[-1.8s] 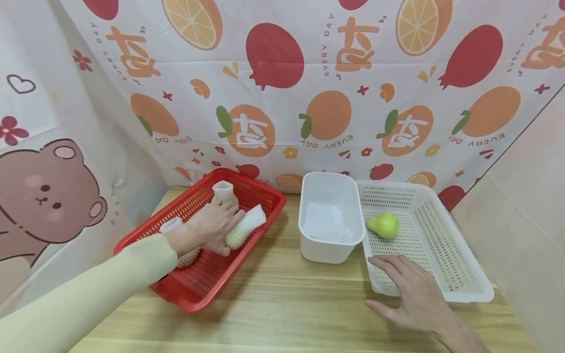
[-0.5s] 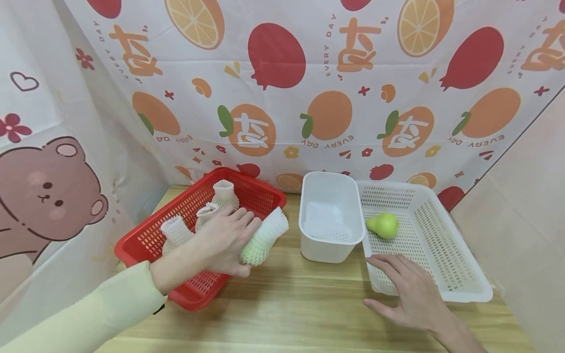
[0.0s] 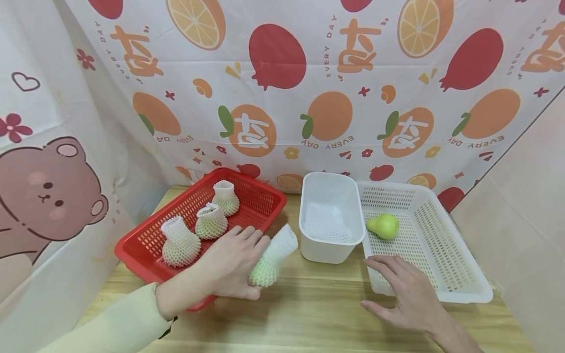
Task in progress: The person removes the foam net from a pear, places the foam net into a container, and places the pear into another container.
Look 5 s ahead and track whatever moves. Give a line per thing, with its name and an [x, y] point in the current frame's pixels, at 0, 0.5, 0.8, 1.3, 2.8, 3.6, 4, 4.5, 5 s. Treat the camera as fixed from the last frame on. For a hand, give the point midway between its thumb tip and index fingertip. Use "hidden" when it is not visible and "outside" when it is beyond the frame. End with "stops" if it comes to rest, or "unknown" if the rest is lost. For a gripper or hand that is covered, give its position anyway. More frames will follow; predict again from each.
green pear: [264, 272] [276, 292] [279, 305] [279, 311] [292, 308] [312, 299] [317, 297] [322, 295] [327, 294]
white foam net: [273, 258] [284, 279] [287, 293] [286, 300] [295, 297] [313, 294] [317, 293] [320, 291] [324, 291]
left hand: [247, 270] [257, 293] [261, 305] [262, 312] [277, 307] [293, 300] [297, 298] [299, 298] [303, 300]
right hand: [348, 283] [345, 286] [343, 287] [340, 288] [326, 289] [311, 292] [305, 294] [301, 293] [306, 292]

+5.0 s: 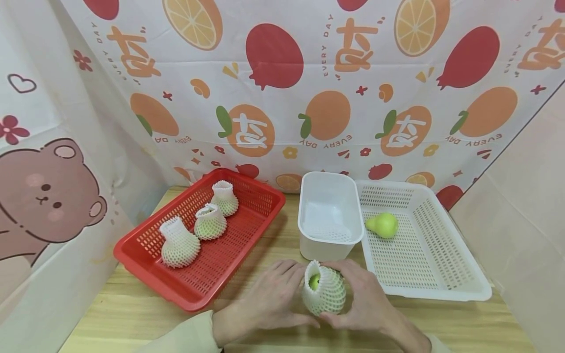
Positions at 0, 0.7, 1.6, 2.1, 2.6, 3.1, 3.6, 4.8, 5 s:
right hand: [305, 291] [318, 290] [315, 293] [315, 296] [313, 301] [309, 303] [309, 300] [319, 289] [317, 293]

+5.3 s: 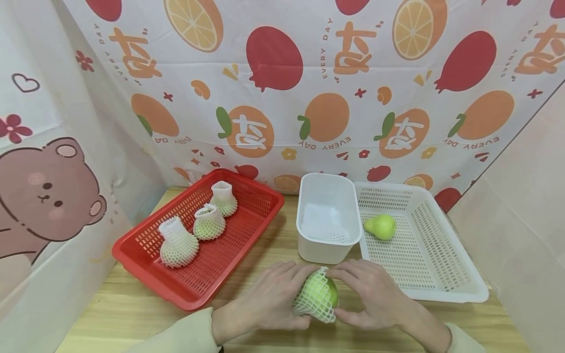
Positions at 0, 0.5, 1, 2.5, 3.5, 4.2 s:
green pear: [319, 295] [322, 294] [326, 294] [349, 283] [387, 279] [401, 278]
white foam net: [313, 296] [316, 296] [319, 297] [320, 290] [315, 272] [343, 247]
left hand: [301, 295] [303, 293] [305, 292] [299, 291] [296, 270] [323, 246]
right hand: [314, 294] [312, 294] [313, 294] [338, 287] [379, 281] [394, 282]

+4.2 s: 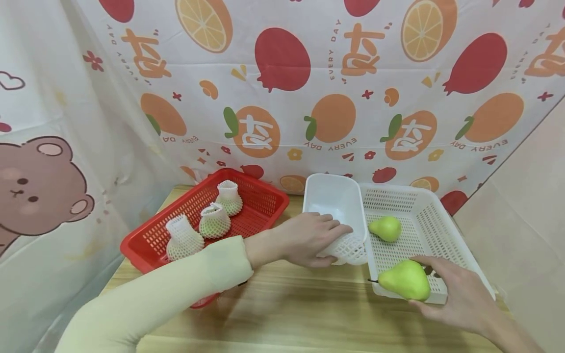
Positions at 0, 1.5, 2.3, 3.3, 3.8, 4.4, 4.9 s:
green pear: [406, 280] [406, 277] [408, 267] [411, 250] [407, 244] [397, 246] [394, 248]
white foam net: [348, 248] [330, 210] hidden [319, 216] stops
left hand: [328, 246] [321, 212] [315, 216] [298, 255] [292, 276] [286, 285] [287, 288]
right hand: [399, 284] [398, 282] [400, 271] [403, 252] [397, 247] [384, 248] [381, 250]

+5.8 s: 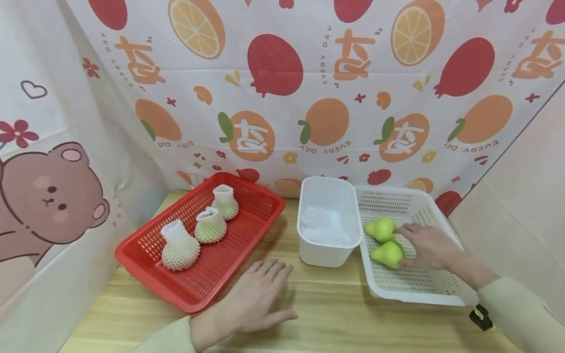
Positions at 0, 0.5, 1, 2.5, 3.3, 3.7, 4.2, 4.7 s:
pear wrapped in foam net: [179, 247] [179, 247] [179, 247] [179, 247] [184, 245] [188, 246] [193, 247] [196, 249]
left hand: [279, 291] [266, 285] [231, 266] [150, 245] [163, 240] [172, 246] [180, 250] [180, 256]
right hand: [382, 249] [381, 248] [377, 255] [355, 287] [352, 286] stops

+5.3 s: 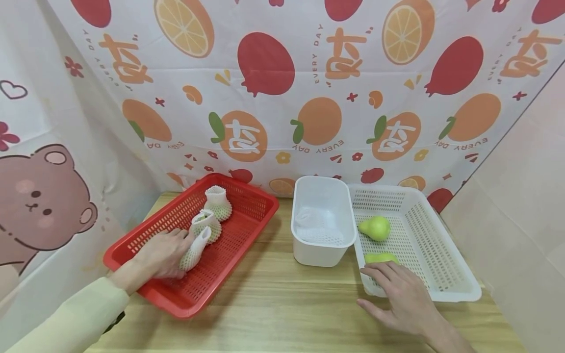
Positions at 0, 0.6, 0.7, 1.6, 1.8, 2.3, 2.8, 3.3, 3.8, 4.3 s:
pear wrapped in foam net: [192, 252] [188, 248] [188, 248] [200, 252] [204, 253] [215, 251] [222, 252] [237, 261] [258, 280] [269, 293]
left hand: [173, 258] [167, 259] [167, 259] [180, 262] [184, 262] [197, 259] [204, 260] [219, 268] [241, 288] [253, 300]

